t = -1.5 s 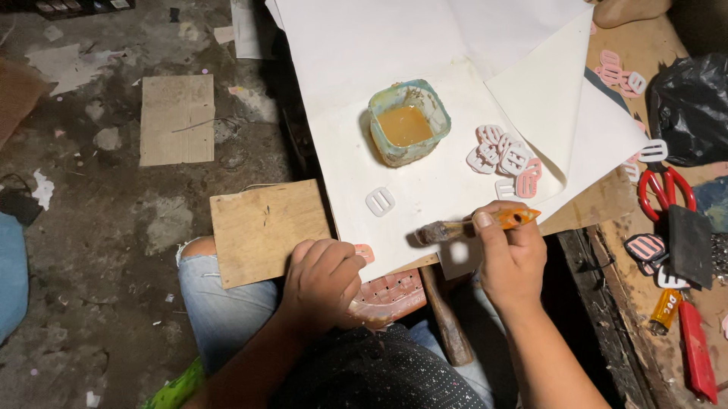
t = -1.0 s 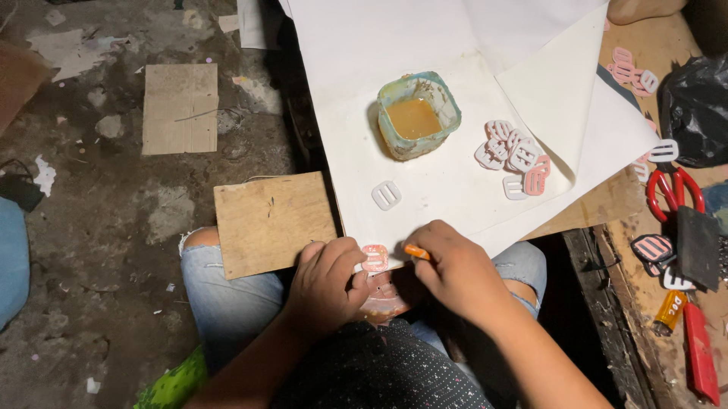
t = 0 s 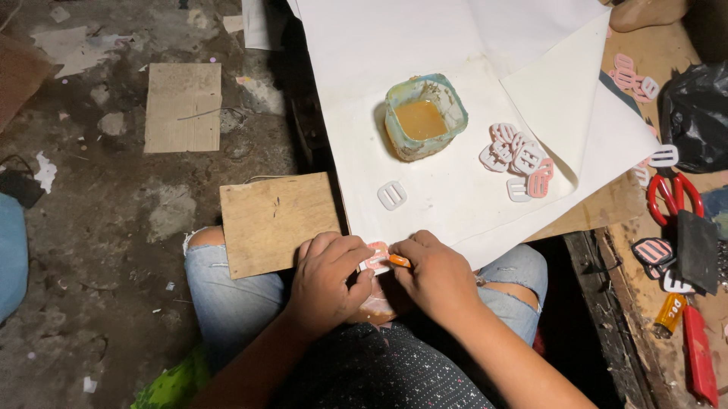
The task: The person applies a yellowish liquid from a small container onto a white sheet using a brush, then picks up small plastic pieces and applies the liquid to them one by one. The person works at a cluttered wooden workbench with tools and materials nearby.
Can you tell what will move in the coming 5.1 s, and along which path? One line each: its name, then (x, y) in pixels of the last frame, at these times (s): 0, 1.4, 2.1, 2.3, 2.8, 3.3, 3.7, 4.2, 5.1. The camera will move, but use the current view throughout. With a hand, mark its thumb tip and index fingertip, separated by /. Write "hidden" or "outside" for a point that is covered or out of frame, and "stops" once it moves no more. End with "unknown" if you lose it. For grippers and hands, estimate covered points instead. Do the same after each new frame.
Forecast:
orange-handled glue brush: (407, 262) (384, 247) (474, 222) (480, 221) (485, 225) (457, 229) (447, 232) (417, 232) (425, 255)
pink and white plastic buckle: (391, 195) (391, 195) (391, 195) (391, 195) (393, 193) (413, 234) (411, 244) (401, 245) (402, 249)
left hand: (367, 274)/(371, 251) (364, 271)/(358, 243) (367, 282)/(352, 241) (370, 265)/(361, 231) (389, 210)/(382, 199) (399, 226)/(400, 229) (371, 229)/(388, 223) (375, 244)/(390, 232) (378, 245)/(396, 234)
right hand: (395, 267)/(394, 254) (371, 252)/(381, 248) (477, 217)/(476, 213) (485, 215)/(483, 209) (499, 216)/(488, 215) (430, 235)/(428, 229) (429, 243)/(429, 235) (413, 243)/(403, 226) (418, 264)/(413, 240)

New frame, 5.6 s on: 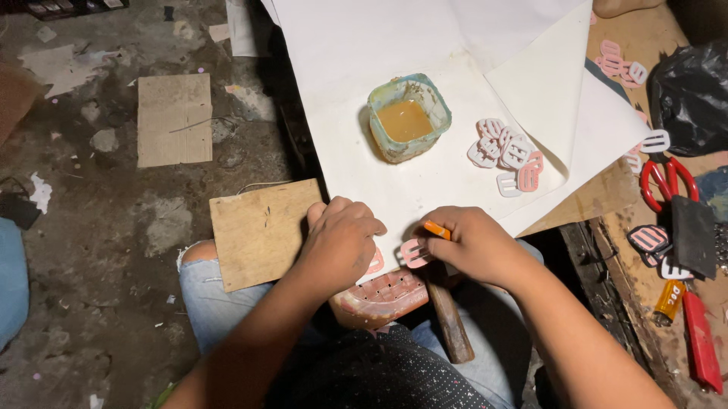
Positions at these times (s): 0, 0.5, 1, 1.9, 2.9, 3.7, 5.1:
orange-handled glue brush: (444, 233) (426, 229) (423, 229) (433, 229) (442, 241) (505, 239) (487, 231)
pink and white plastic buckle: (414, 252) (400, 248) stops
left hand: (365, 242)/(382, 236) (365, 239)/(381, 235) (378, 238)/(381, 236) (390, 245)/(382, 230) (341, 246)/(348, 233) (342, 218)/(339, 195) (362, 226)/(369, 212)
right hand: (427, 246)/(419, 237) (409, 240)/(407, 229) (408, 241)/(405, 228) (419, 232)/(418, 218) (428, 234)/(440, 243) (505, 229)/(495, 228) (481, 214)/(452, 202)

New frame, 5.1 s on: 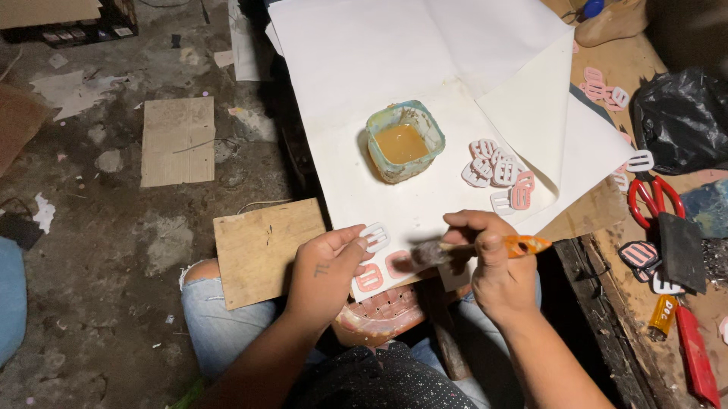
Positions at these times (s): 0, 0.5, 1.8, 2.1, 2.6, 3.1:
orange-handled glue brush: (482, 249) (427, 264) (394, 247) (395, 246) (397, 251) (427, 242)
pink and white plastic buckle: (374, 237) (380, 240) (358, 244) stops
left hand: (362, 244)/(368, 231) (367, 249)/(375, 236) (351, 261)/(349, 238) (352, 261)/(347, 236) (353, 264)/(356, 248) (352, 279)/(356, 251)
right hand: (476, 232)/(448, 220) (410, 271)/(410, 255) (394, 258)/(379, 234) (396, 257)/(377, 234) (397, 261)/(379, 239) (415, 240)/(413, 243)

